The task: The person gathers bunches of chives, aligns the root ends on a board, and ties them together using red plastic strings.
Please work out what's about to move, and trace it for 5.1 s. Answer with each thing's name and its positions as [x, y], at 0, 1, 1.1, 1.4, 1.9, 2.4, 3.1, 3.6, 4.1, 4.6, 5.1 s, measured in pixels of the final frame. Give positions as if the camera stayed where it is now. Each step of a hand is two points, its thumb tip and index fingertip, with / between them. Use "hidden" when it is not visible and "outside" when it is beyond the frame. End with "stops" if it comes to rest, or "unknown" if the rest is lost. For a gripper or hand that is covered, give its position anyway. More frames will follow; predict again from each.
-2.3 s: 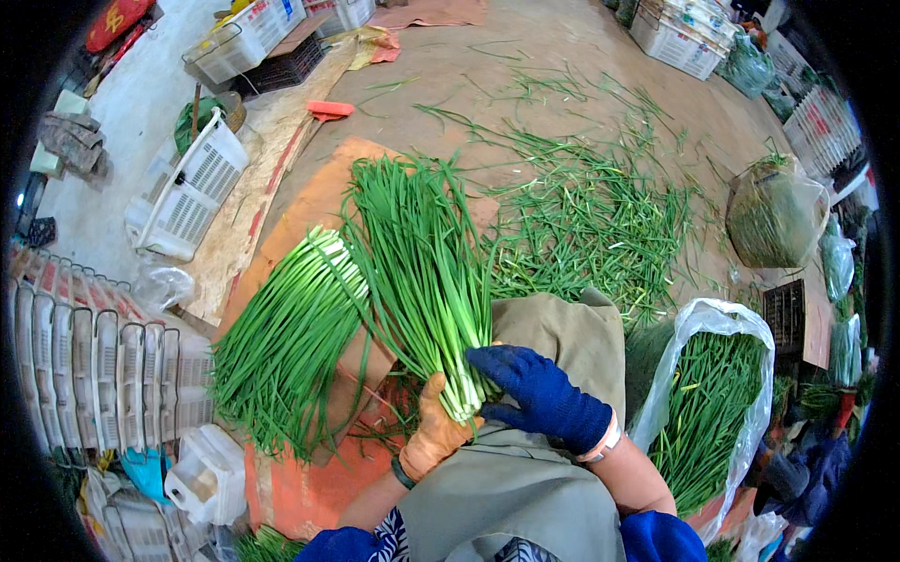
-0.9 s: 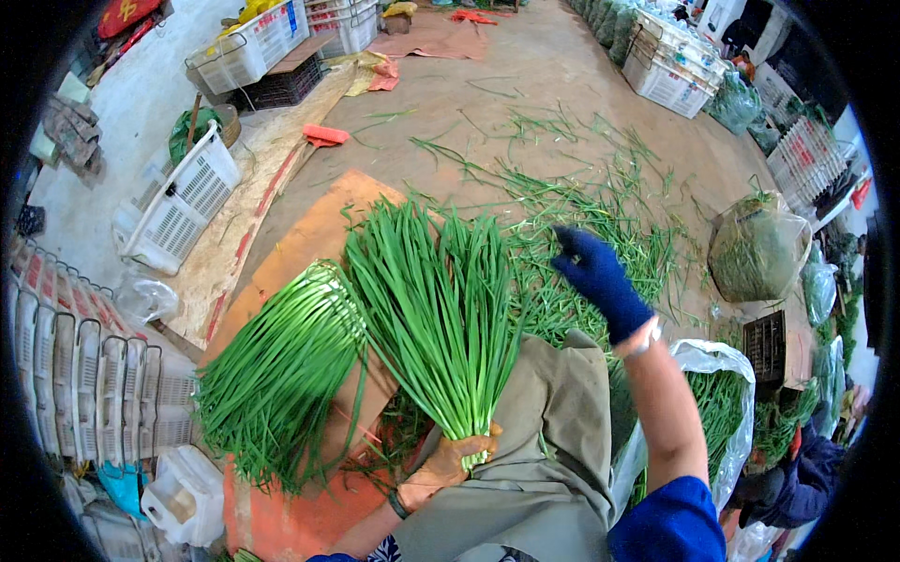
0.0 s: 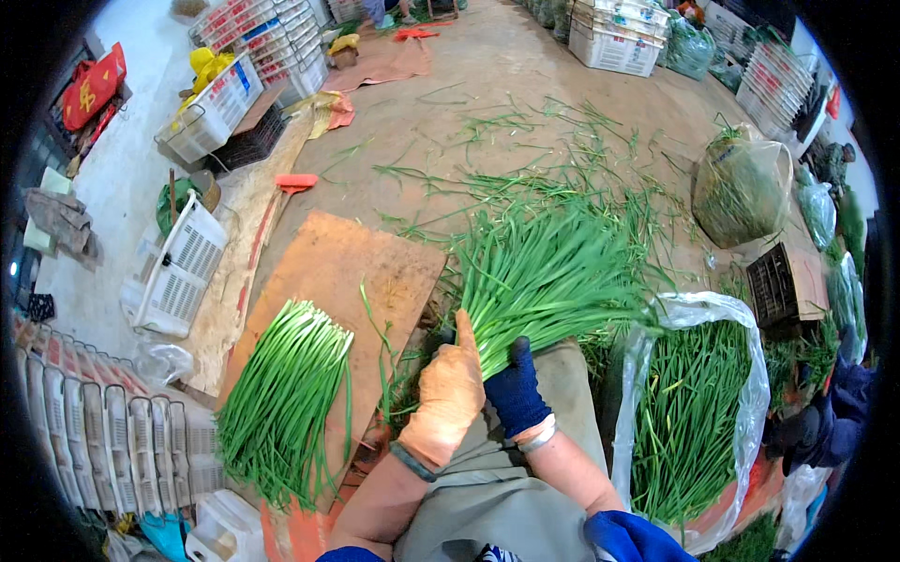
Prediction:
large handful of green chives: [541, 281] [552, 314] [539, 323] [546, 324] [515, 276] [173, 326] [301, 236] [357, 290] [360, 296] [361, 295] [190, 274]
left hand: [464, 369]/[456, 312] [478, 382]/[485, 342] [478, 381]/[485, 342] [476, 382]/[471, 333] [487, 391]/[450, 335] [290, 345]/[272, 311] [332, 347]/[321, 288] [445, 367]/[426, 339] [411, 373]/[416, 352] [413, 372]/[415, 358] [257, 347]/[249, 328]
right hand: [520, 337]/[482, 320] [532, 331]/[530, 312] [536, 324]/[533, 305] [565, 383]/[552, 369] [514, 337]/[481, 331] [279, 352]/[254, 291] [337, 319]/[329, 296] [390, 330]/[406, 309] [424, 349]/[413, 333] [422, 355]/[411, 341] [414, 375]/[412, 365]

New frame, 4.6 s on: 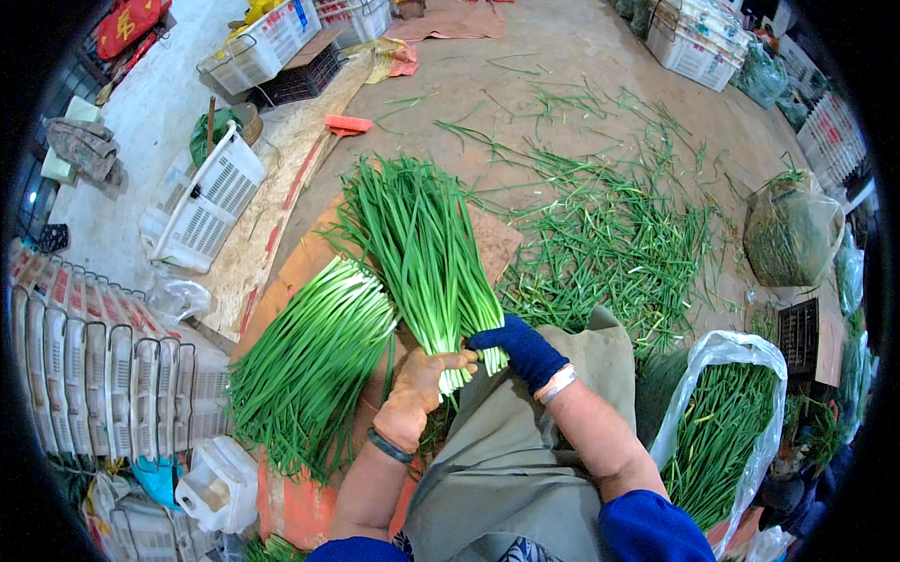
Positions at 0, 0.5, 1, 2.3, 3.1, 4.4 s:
large handful of green chives: [419, 264] [221, 225] [158, 370] [258, 388] [292, 392] [292, 359]
small loose bunch of chives: hidden [415, 263] [586, 190] [379, 230] stops
left hand: [464, 359]/[466, 342] [303, 326]/[291, 297] [165, 414]/[168, 340] [352, 387]/[341, 374] [398, 390]/[390, 380] [231, 446]/[233, 422]
right hand: [479, 342]/[465, 323] [461, 361]/[460, 348] [575, 227]/[575, 224] [528, 303]/[527, 274] [603, 259]/[595, 230] [365, 288]/[349, 286]

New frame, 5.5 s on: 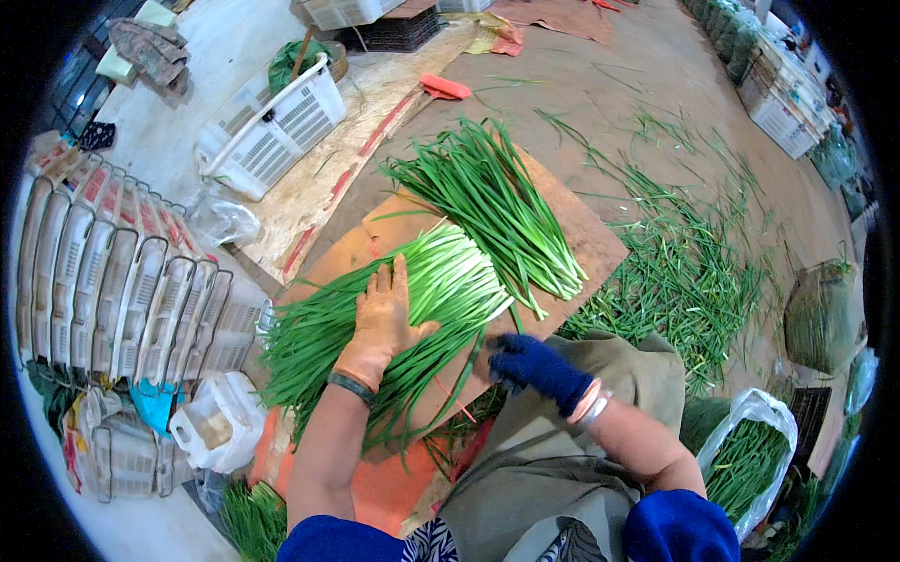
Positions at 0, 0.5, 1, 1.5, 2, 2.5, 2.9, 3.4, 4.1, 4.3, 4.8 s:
red plastic string: [461, 407] [461, 407] [448, 388] [461, 340] [435, 313] [434, 316] [436, 327] [444, 352] [414, 324] [399, 276] [414, 315]
left hand: [433, 330]/[396, 255] [427, 353]/[404, 263] [426, 336]/[404, 261] [427, 340]/[405, 262] [407, 321]/[393, 256] [377, 251]/[366, 267] [387, 250]/[364, 260] [384, 254]/[370, 259] [381, 267]/[378, 269] [392, 271]/[386, 279] [390, 247]/[384, 256]
right hand: [490, 359]/[484, 350] [437, 323]/[434, 331] [453, 393]/[435, 388] [482, 336]/[480, 331] [440, 317]/[437, 322] [439, 325]/[436, 327] [437, 338]/[436, 334] [449, 359]/[445, 351] [417, 339]/[417, 331] [423, 327]/[426, 322] [425, 324]/[429, 322]

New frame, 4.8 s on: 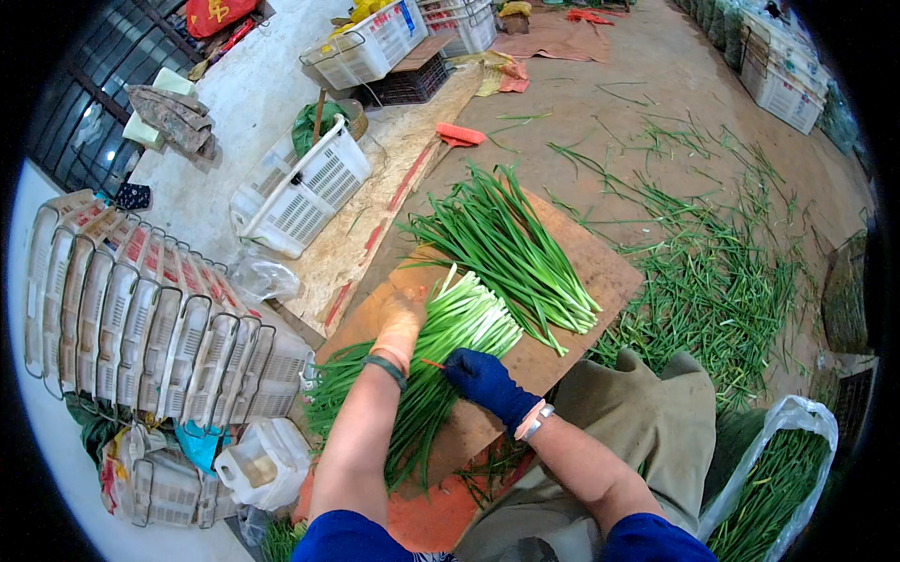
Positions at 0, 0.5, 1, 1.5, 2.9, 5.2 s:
thick bundle of aligned chives: [419, 362] [409, 370] [404, 380] [409, 381] [406, 397] [402, 418]
red plastic string: [432, 364] [431, 388] [430, 336] [434, 323] [437, 336] hidden
left hand: [415, 301]/[409, 309] [407, 306]/[406, 307] [432, 327]/[431, 338] [432, 324]/[434, 330] [471, 364]/[473, 363] [468, 423]/[460, 402]
right hand: [446, 371]/[451, 369] [449, 390]/[447, 381] [446, 359]/[450, 360] [446, 331]/[456, 333] [457, 360]/[460, 322] [418, 408]/[423, 372]

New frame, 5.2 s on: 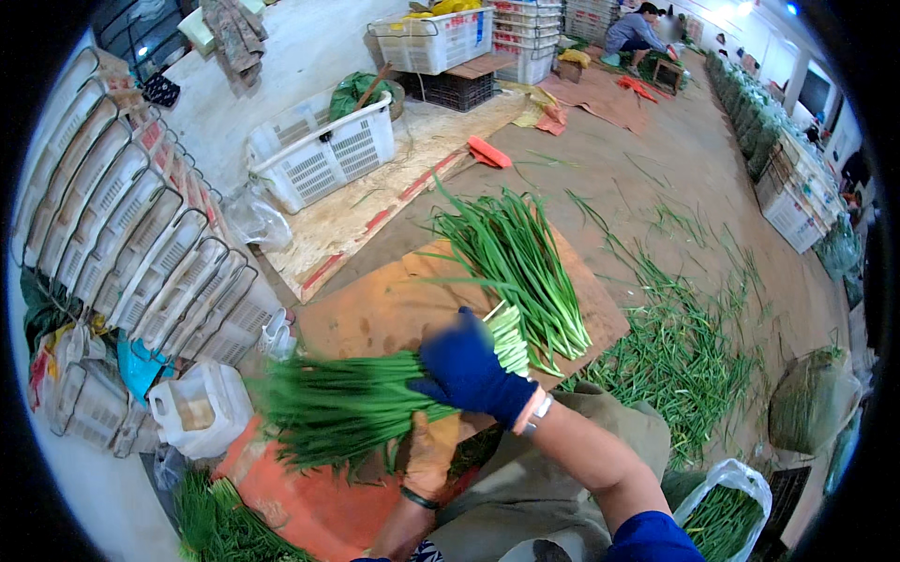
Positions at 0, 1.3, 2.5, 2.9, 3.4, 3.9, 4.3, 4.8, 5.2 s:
thick bundle of aligned chives: [387, 393] [261, 357] [335, 234] [489, 331] [498, 336] [482, 344] stops
red plastic string: hidden [403, 389] [412, 379] [405, 379] [408, 378] [411, 377] [421, 369] stops
left hand: [448, 415]/[444, 393] [372, 411]/[353, 383] [413, 420]/[389, 383] [422, 408]/[394, 351] [433, 414]/[403, 357] [328, 406]/[296, 376] [397, 413]/[385, 411] [400, 407]/[393, 408] [319, 450]/[310, 441]
right hand: [417, 385]/[429, 352] [417, 354]/[426, 326] [413, 351]/[403, 341] [424, 432]/[426, 429] [426, 369]/[425, 343] [419, 399]/[423, 385] [431, 379]/[439, 384] stops

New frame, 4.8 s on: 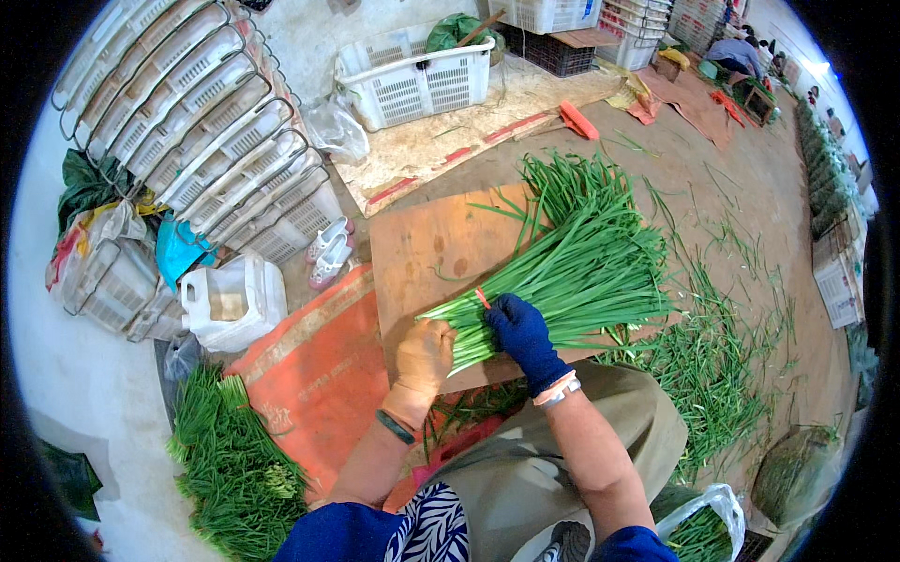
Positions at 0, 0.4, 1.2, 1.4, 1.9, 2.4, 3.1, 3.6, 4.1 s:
small loose bunch of chives: [577, 190] [577, 190] [577, 190] [577, 190] [577, 190] [577, 190] [577, 190] [577, 190] [593, 239]
thick bundle of aligned chives: [548, 291] [549, 290] [560, 285] [557, 286] [554, 282] [559, 294] [556, 290] [548, 294] [387, 241]
red plastic string: [482, 301] [485, 299] [487, 303] [482, 306] [480, 320] [467, 272] [473, 339] [403, 335] [283, 322]
left hand: [450, 333]/[442, 332] [350, 362]/[344, 351] [459, 349]/[453, 342] [451, 354]/[443, 347] [467, 336]/[478, 272] [480, 342]/[475, 299] [463, 343]/[477, 264] [460, 324]/[467, 287] [300, 217]/[371, 170]
right hand: [487, 312]/[493, 314] [490, 313]/[491, 318] [497, 316]/[495, 321] [494, 321]/[494, 325] [489, 331]/[490, 335] [475, 291]/[477, 294] [481, 349]/[480, 352] [447, 354]/[448, 337] [612, 327]/[611, 294]

